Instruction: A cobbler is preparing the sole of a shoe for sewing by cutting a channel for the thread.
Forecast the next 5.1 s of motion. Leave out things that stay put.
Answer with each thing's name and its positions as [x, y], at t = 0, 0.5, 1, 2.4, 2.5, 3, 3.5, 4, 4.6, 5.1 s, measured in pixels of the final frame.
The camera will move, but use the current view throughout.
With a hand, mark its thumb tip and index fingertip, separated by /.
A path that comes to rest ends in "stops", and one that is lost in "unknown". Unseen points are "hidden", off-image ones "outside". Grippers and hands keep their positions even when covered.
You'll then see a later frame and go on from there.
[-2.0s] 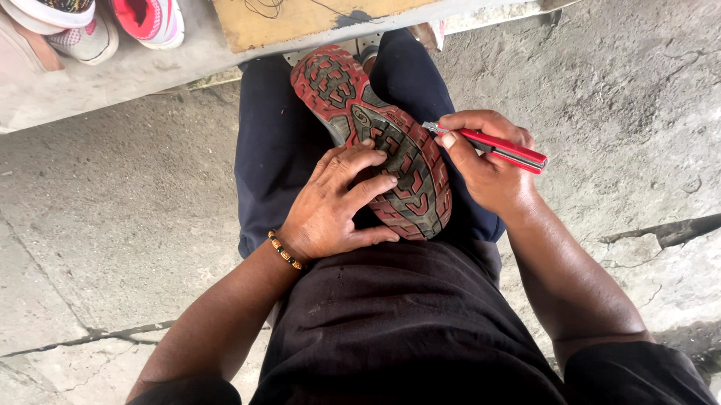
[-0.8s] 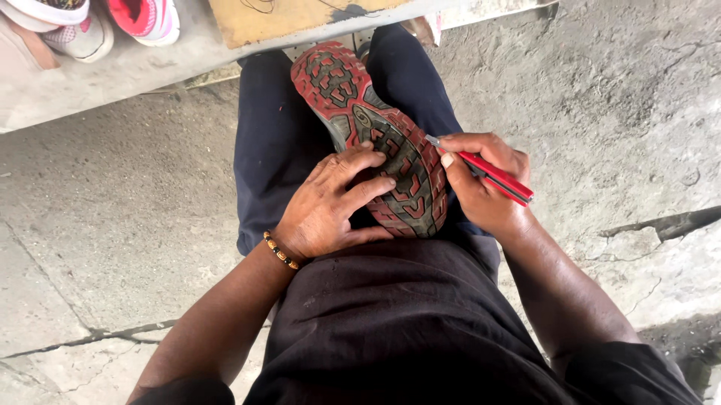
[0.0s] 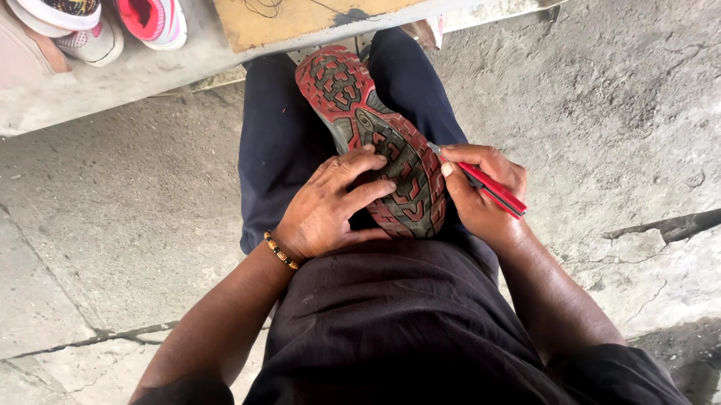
red utility knife: [481, 181] [481, 189] [486, 177] [473, 169] [473, 171] [515, 155] [501, 157] [501, 165] [486, 160] [485, 165]
right hand: [449, 160]/[448, 153] [449, 166]/[448, 160] [448, 155]/[448, 149] [440, 146]/[435, 140] [440, 148]/[438, 141] [475, 145]/[470, 130] [446, 152]/[450, 135] [444, 161]/[449, 144] [441, 141]/[443, 135] [444, 151]/[441, 145]

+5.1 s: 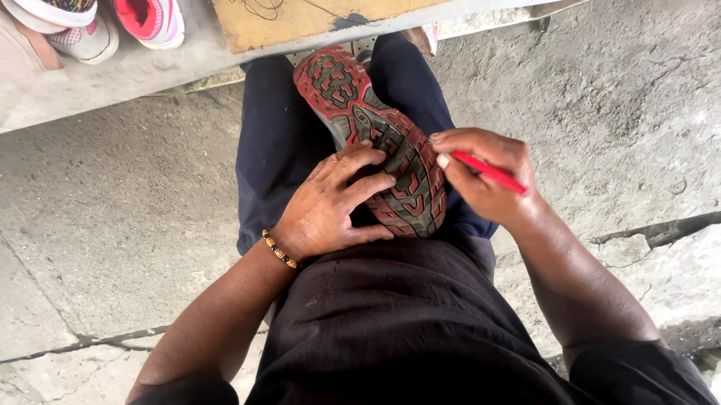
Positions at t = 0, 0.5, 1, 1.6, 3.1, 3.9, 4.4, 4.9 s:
red utility knife: [482, 169] [468, 122] [462, 127] [461, 150] [446, 158] [493, 138] stops
right hand: [442, 155]/[439, 148] [426, 114]/[427, 103] [423, 119]/[422, 109] [428, 133]/[427, 124] [417, 133]/[408, 130] [455, 128]/[450, 118] [455, 135]/[453, 119] [453, 134]/[449, 118]

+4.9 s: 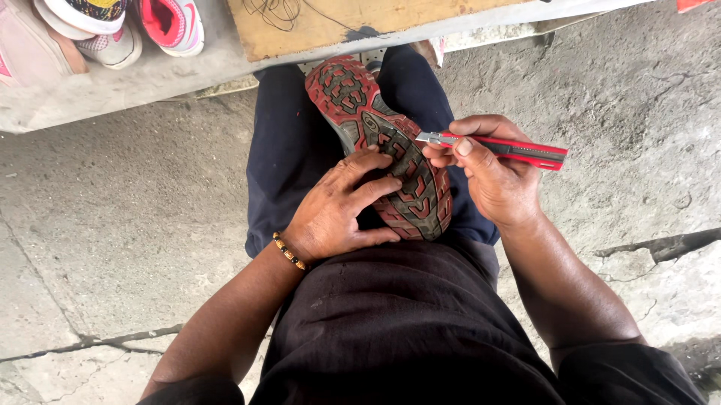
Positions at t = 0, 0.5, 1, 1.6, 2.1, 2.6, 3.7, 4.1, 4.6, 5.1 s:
black shoe with red sole: [381, 143] [379, 143] [380, 143] [380, 142] [380, 143] [379, 143] [363, 112] [360, 128] [364, 127] [358, 126]
red utility knife: [496, 149] [475, 147] [474, 129] [472, 131] [478, 146] [485, 159] [518, 77] [493, 100] [483, 102] [479, 114]
left hand: [400, 237]/[401, 182] [400, 237]/[400, 182] [401, 237]/[401, 182] [400, 238]/[400, 185] [399, 241]/[400, 188] [399, 239]/[399, 185] [289, 52]/[320, 19] [279, 62]/[293, 38] [359, 115]/[323, 31] [363, 129]/[299, 12]
right hand: [460, 142]/[456, 126] [437, 132]/[438, 120] [437, 121]/[438, 110] [436, 123]/[434, 113] [443, 136]/[443, 127] [450, 145]/[448, 136] [493, 50]/[486, 31] [484, 81]/[465, 64] [462, 85]/[446, 67] [453, 100]/[443, 83]

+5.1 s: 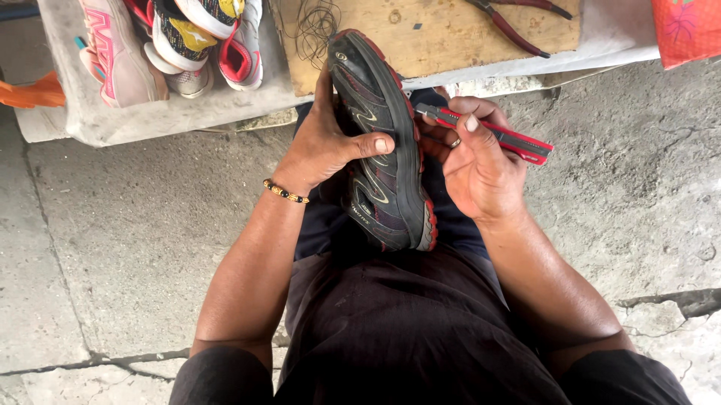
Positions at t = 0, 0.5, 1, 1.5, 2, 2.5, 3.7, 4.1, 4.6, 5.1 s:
black shoe with red sole: [385, 144] [379, 139] [362, 147] [352, 151] stops
red utility knife: [487, 133] [460, 161] [423, 162] [402, 172] [387, 158] [383, 178] [391, 174] [387, 176] [388, 187] [395, 176]
left hand: [390, 144]/[343, 56] [335, 99]/[373, 54] [325, 72]/[333, 44] [317, 77]/[323, 58] [308, 78]/[317, 59] [313, 86]/[320, 66] [312, 81]/[322, 64] [314, 84]/[322, 64] [316, 91]/[323, 71] [312, 81]/[321, 65]
right hand: [466, 121]/[457, 109] [429, 158]/[420, 141] [377, 161]/[375, 141] [353, 160]/[354, 152] [339, 151]/[340, 141] [342, 162]/[342, 156] [347, 162]/[348, 156] [343, 161]/[344, 158] [347, 174]/[350, 171] [351, 163]/[351, 154]

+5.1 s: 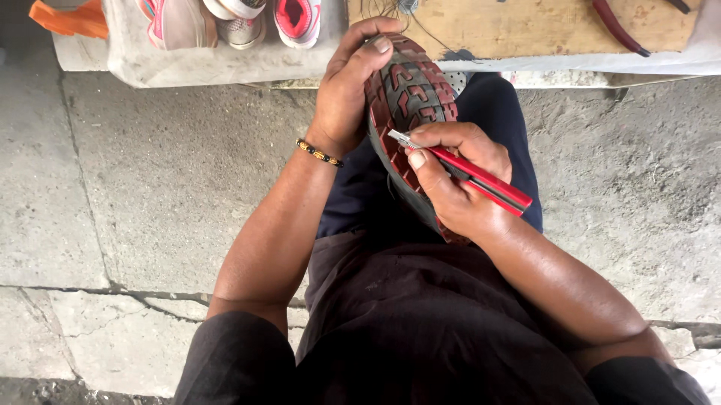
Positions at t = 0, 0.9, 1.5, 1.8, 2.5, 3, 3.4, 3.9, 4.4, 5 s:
red utility knife: [464, 172] [445, 217] [487, 166] [474, 164] [456, 182] [473, 176] [458, 167] [444, 164] [447, 181] [464, 142]
left hand: [386, 47]/[399, 29] [389, 51]/[399, 33] [388, 51]/[399, 31] [391, 53]/[400, 30] [384, 58]/[395, 39] [389, 54]/[402, 33] [373, 61]/[387, 37] [374, 58]/[388, 34] [371, 64]/[386, 40] [358, 30]/[391, 31]
right hand: [417, 149]/[418, 139] [413, 176]/[412, 171] [438, 149]/[441, 139] [421, 146]/[426, 137] [412, 162]/[415, 160] [424, 161]/[426, 155] [409, 151]/[412, 141] [397, 147]/[399, 137] [402, 165]/[405, 165] [411, 126]/[414, 116]

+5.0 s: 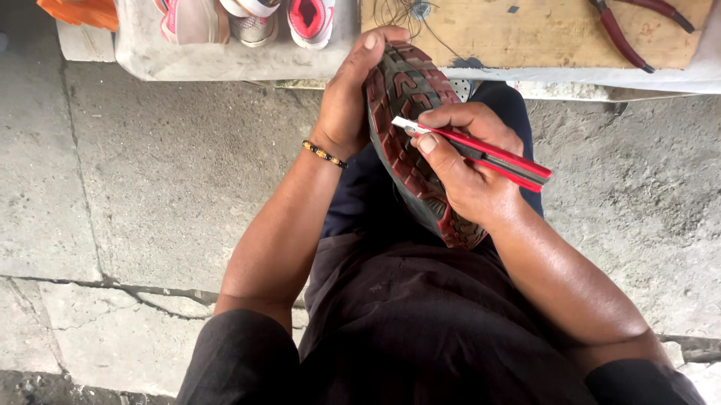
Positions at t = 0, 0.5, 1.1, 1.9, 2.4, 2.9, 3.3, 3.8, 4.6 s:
red utility knife: [475, 151] [465, 160] [459, 173] [501, 151] [551, 163] [524, 156] [500, 173] [493, 176] [470, 169]
left hand: [375, 37]/[406, 39] [375, 54]/[405, 43] [382, 55]/[412, 49] [397, 48]/[410, 28] [401, 38]/[417, 18] [382, 44]/[402, 27] [401, 46]/[415, 27] [425, 47]/[452, 53] [413, 51]/[427, 59]
right hand: [423, 132]/[427, 123] [413, 137]/[414, 127] [414, 148]/[416, 140] [448, 134]/[451, 117] [520, 142]/[492, 141] [478, 142]/[472, 131] [452, 161]/[453, 150] [447, 159]/[443, 151] [427, 152]/[425, 145]

